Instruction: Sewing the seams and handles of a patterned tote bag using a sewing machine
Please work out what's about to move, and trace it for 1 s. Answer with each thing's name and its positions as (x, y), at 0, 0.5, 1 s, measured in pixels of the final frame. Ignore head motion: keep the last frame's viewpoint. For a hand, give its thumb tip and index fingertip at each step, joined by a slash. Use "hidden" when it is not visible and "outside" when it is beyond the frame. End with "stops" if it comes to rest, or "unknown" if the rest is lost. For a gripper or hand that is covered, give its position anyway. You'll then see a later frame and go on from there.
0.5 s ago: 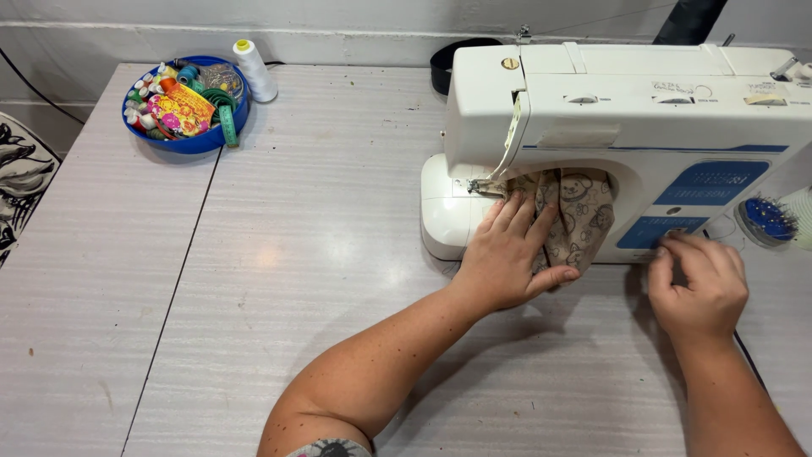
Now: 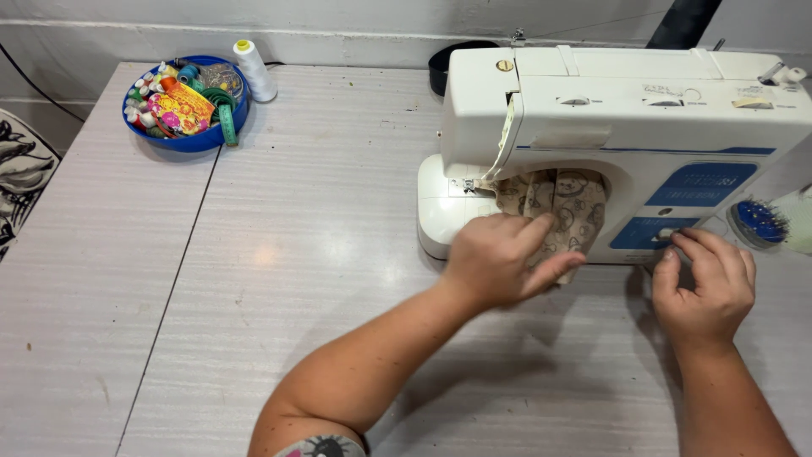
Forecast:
left hand: (582, 268)/(556, 229) (436, 37)/(495, 83) (456, 36)/(506, 69)
right hand: (677, 247)/(675, 237) (727, 253)/(733, 233) (742, 252)/(747, 233)

